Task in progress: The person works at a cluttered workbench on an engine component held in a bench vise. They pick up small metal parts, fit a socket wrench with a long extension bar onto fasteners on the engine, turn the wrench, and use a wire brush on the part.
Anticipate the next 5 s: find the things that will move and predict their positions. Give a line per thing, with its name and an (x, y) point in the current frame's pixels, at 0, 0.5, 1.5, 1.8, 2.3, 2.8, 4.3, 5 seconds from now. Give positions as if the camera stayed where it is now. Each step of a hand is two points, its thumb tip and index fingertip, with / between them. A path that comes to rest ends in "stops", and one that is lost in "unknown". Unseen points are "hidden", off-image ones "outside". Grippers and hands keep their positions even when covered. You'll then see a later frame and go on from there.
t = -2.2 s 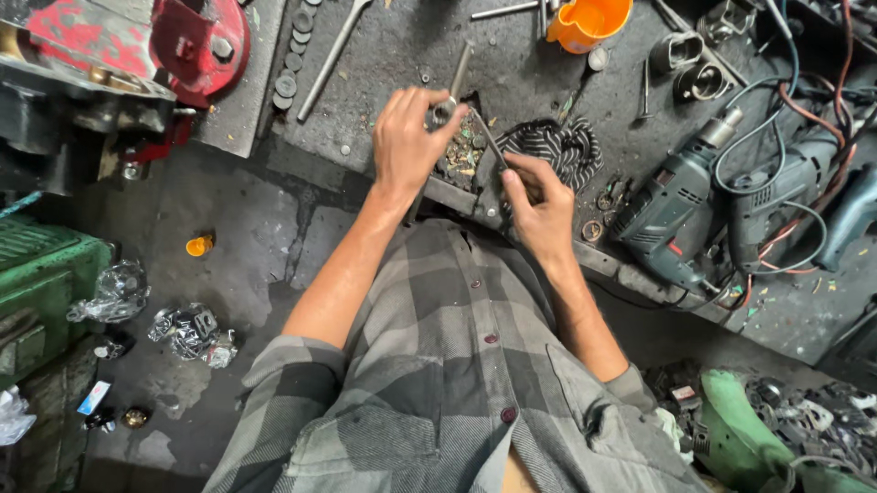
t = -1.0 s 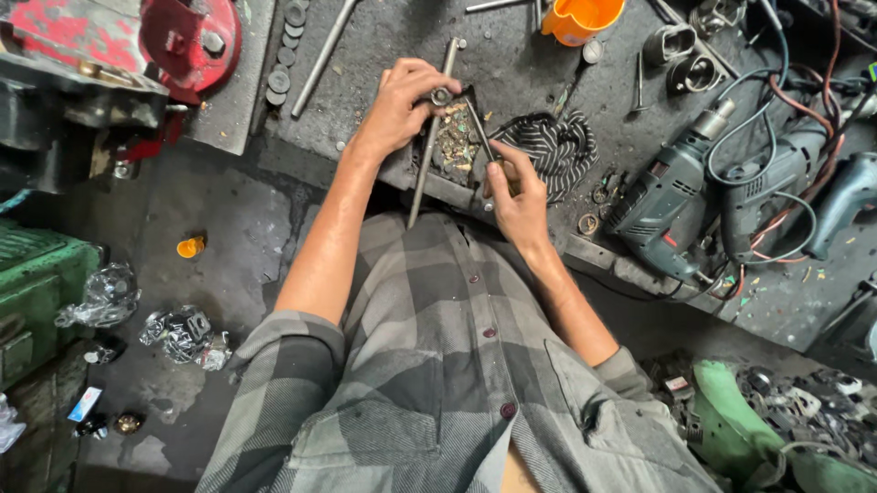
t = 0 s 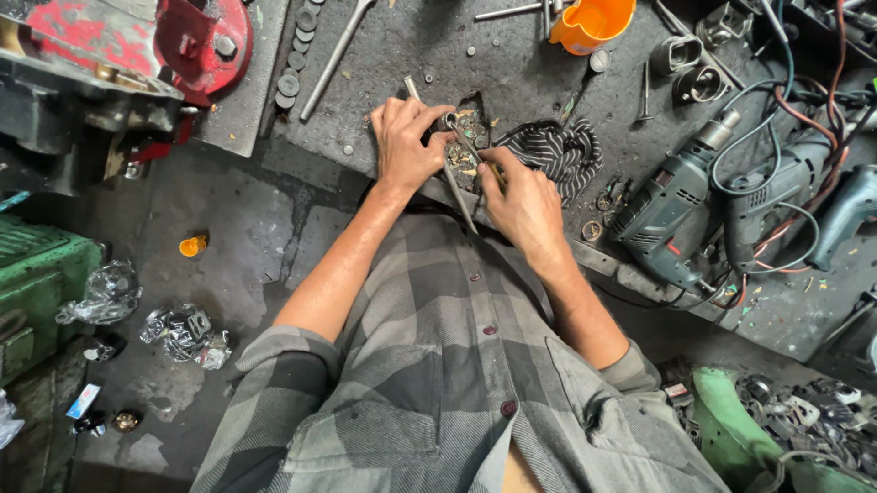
metal socket wrench with long sliding bar: (441, 148) (442, 142) (436, 144) (433, 140) (427, 137) (433, 153) (423, 146) (411, 128)
small flat metal hand file: (473, 152) (464, 136) (464, 141) (446, 152) (449, 143) (456, 150) (437, 141) (424, 126)
left hand: (453, 134)/(449, 112) (454, 133)/(452, 112) (452, 132)/(449, 111) (432, 128)/(438, 108) (435, 120)/(434, 104) (435, 127)/(432, 109) (420, 129)/(423, 104) (411, 127)/(418, 101)
right hand: (481, 167)/(484, 153) (468, 171)/(472, 145) (466, 175)/(470, 150) (447, 179)/(453, 151) (451, 163)/(457, 142) (462, 160)/(461, 143) (446, 162)/(448, 146) (425, 164)/(431, 140)

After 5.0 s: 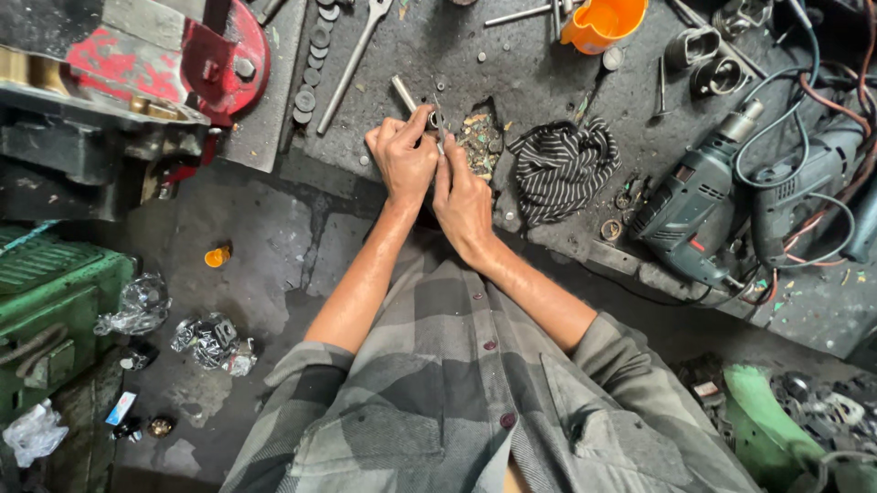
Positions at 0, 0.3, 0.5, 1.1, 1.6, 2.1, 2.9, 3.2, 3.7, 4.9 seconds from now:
metal socket wrench with long sliding bar: (428, 131) (439, 149) (439, 151) (431, 134) (436, 146) (435, 146) (446, 154) (463, 122) (482, 130) (482, 129)
small flat metal hand file: (441, 129) (452, 154) (451, 147) (447, 130) (452, 154) (466, 135) (557, 149) (488, 151) (443, 150) (438, 147)
left hand: (428, 130)/(435, 104) (428, 134)/(437, 108) (431, 134)/(437, 108) (426, 135)/(435, 107) (432, 133)/(434, 108) (435, 127)/(433, 107) (427, 136)/(404, 125) (434, 137)/(410, 127) (444, 140)/(420, 132) (445, 138)/(419, 137)
right hand: (443, 166)/(448, 142) (463, 179)/(464, 160) (462, 169)/(464, 155) (444, 164)/(451, 145) (465, 171)/(465, 155) (474, 165)/(477, 142) (558, 165)/(562, 138) (498, 178)/(500, 142) (458, 173)/(453, 155) (455, 168)/(455, 159)

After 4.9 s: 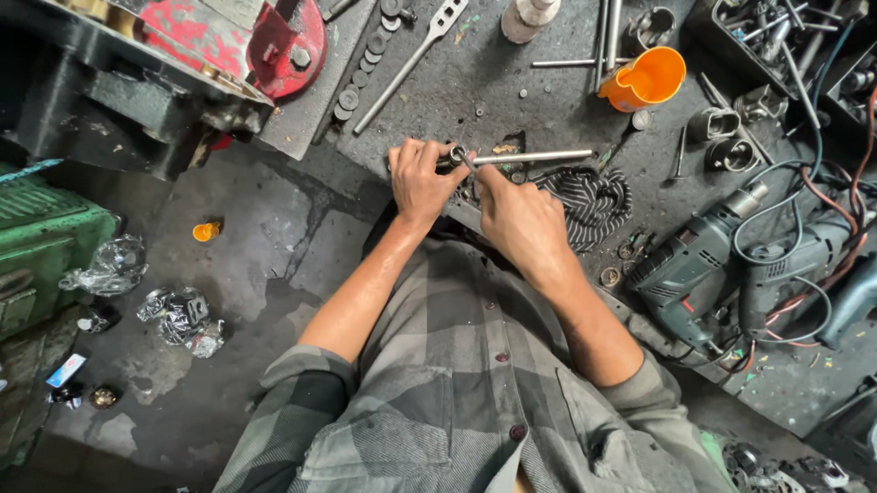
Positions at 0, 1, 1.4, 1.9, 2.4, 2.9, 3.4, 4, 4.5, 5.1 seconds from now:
metal socket wrench with long sliding bar: (510, 157) (512, 160) (506, 159) (496, 129) (498, 127) (498, 126) (507, 140) stops
small flat metal hand file: (470, 166) (471, 148) (469, 167) (459, 159) (453, 149) (459, 157) (469, 143) (457, 159) (454, 147) (458, 160)
right hand: (483, 189)/(484, 180) (483, 178)/(480, 156) (487, 194)/(485, 181) (477, 193)/(472, 162) (477, 177)/(470, 158) (475, 203)/(473, 169) (481, 182)/(481, 159) (473, 178)/(468, 161) (472, 192)/(466, 152) (472, 176)/(475, 168)

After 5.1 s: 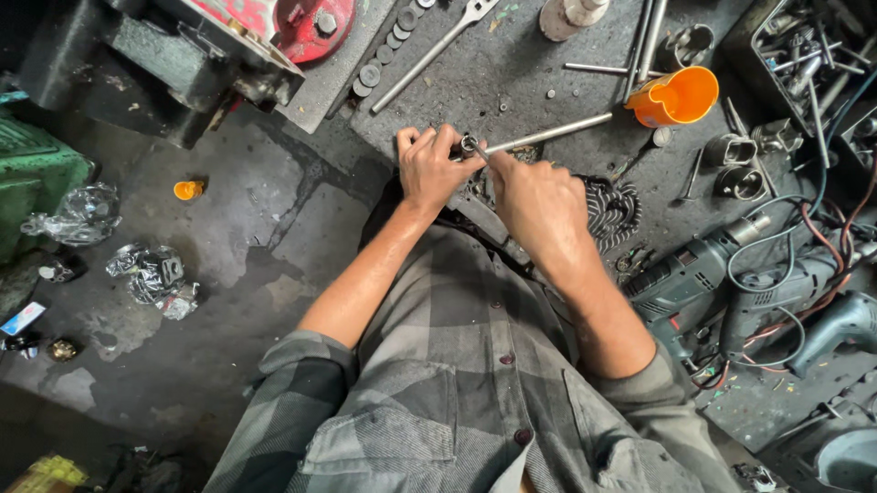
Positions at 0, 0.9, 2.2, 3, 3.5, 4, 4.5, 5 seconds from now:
metal socket wrench with long sliding bar: (528, 140) (527, 137) (528, 142) (514, 172) (503, 154) (501, 93) stops
small flat metal hand file: (481, 153) (487, 136) (497, 162) (561, 160) (562, 162) (541, 200) (514, 184) (507, 179)
left hand: (485, 144)/(455, 150) (484, 144)/(455, 143) (486, 149)/(456, 148) (501, 184)/(475, 153) (493, 160)/(468, 128) (505, 166)/(484, 147) (494, 168)/(502, 146) (491, 161)/(500, 146)
right hand: (493, 172)/(496, 164) (498, 173)/(497, 145) (505, 183)/(508, 162) (573, 197)/(569, 174) (577, 202)/(571, 180) (554, 216)/(551, 200) (521, 201)/(523, 192) (512, 204)/(515, 191)

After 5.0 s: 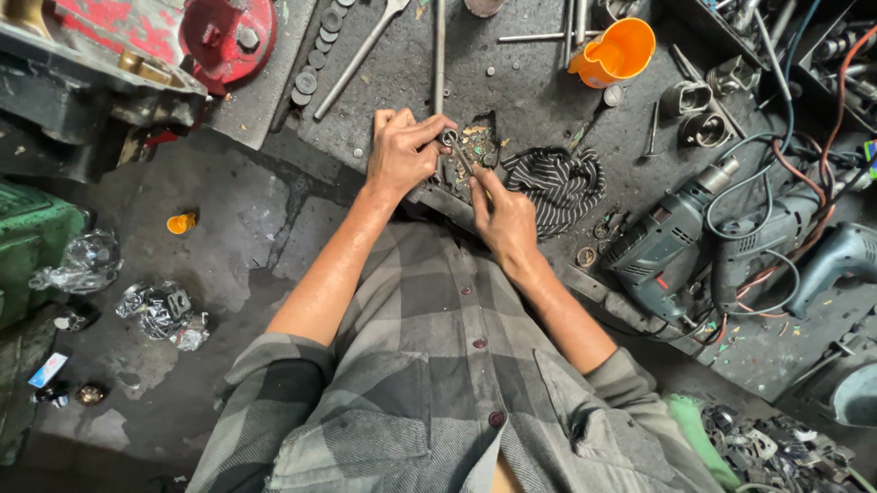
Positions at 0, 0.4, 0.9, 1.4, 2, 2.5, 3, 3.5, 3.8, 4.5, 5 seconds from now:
metal socket wrench with long sliding bar: (440, 79) (446, 84) (423, 71) (421, 74) (422, 73) (437, 94) (414, 109) (449, 117) (458, 132) (426, 137) (447, 129)
small flat metal hand file: (465, 160) (465, 162) (439, 165) (441, 163) (455, 167) (470, 195) (515, 189) (494, 224) (500, 230) (486, 215) (494, 244)
left hand: (446, 145)/(451, 128) (447, 145)/(454, 129) (419, 144)/(429, 131) (419, 142)/(427, 127) (402, 103)/(433, 107) (429, 111)/(432, 150) (415, 123)/(429, 163) (445, 131)/(441, 176) (444, 139)/(481, 146) (420, 131)/(441, 150) (435, 135)/(461, 156)
right hand: (473, 184)/(475, 171) (469, 186)/(471, 169) (448, 190)/(452, 175) (449, 185)/(451, 172) (466, 187)/(468, 177) (484, 221)/(485, 211) (509, 225)/(502, 220) (515, 256)/(515, 240) (519, 259)/(517, 246) (493, 247)/(489, 237) (518, 278)/(515, 262)

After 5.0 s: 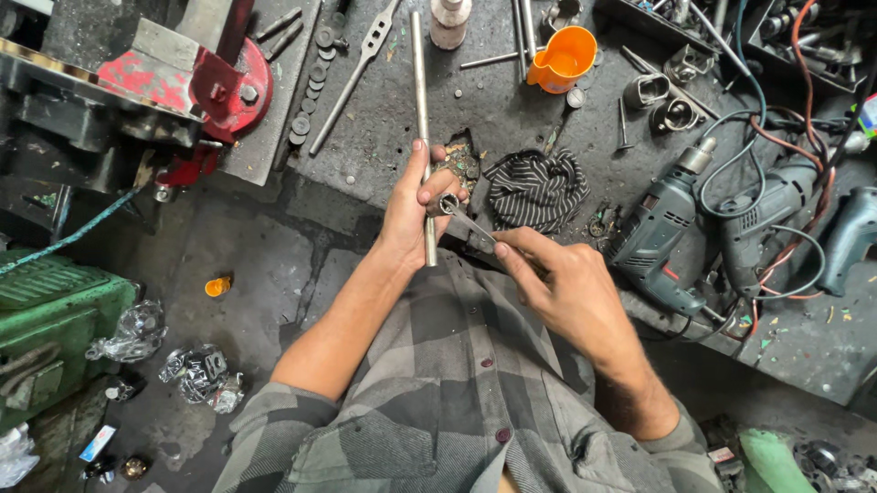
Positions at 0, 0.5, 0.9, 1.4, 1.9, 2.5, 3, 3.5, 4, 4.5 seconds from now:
metal socket wrench with long sliding bar: (423, 137) (407, 143) (387, 147) (412, 127) (416, 137) (418, 146) (411, 134) (382, 138) (359, 128) (338, 135)
small flat metal hand file: (474, 226) (457, 227) (449, 218) (459, 229) (459, 234) (473, 225) (454, 226) (547, 186) (437, 237) (514, 180)
left hand: (414, 144)/(440, 160) (398, 145)/(425, 165) (384, 144)/(409, 161) (405, 137)/(437, 152) (411, 145)/(437, 163) (413, 145)/(437, 164) (407, 142)/(434, 160) (381, 148)/(409, 165) (370, 156)/(397, 165) (350, 158)/(379, 169)
right hand: (501, 255)/(498, 242) (481, 258)/(480, 244) (471, 244)/(467, 231) (491, 257)/(487, 242) (486, 259)/(484, 246) (495, 243)/(490, 232) (482, 256)/(482, 241) (554, 198)/(554, 196) (458, 244)/(459, 242) (509, 200)/(506, 207)

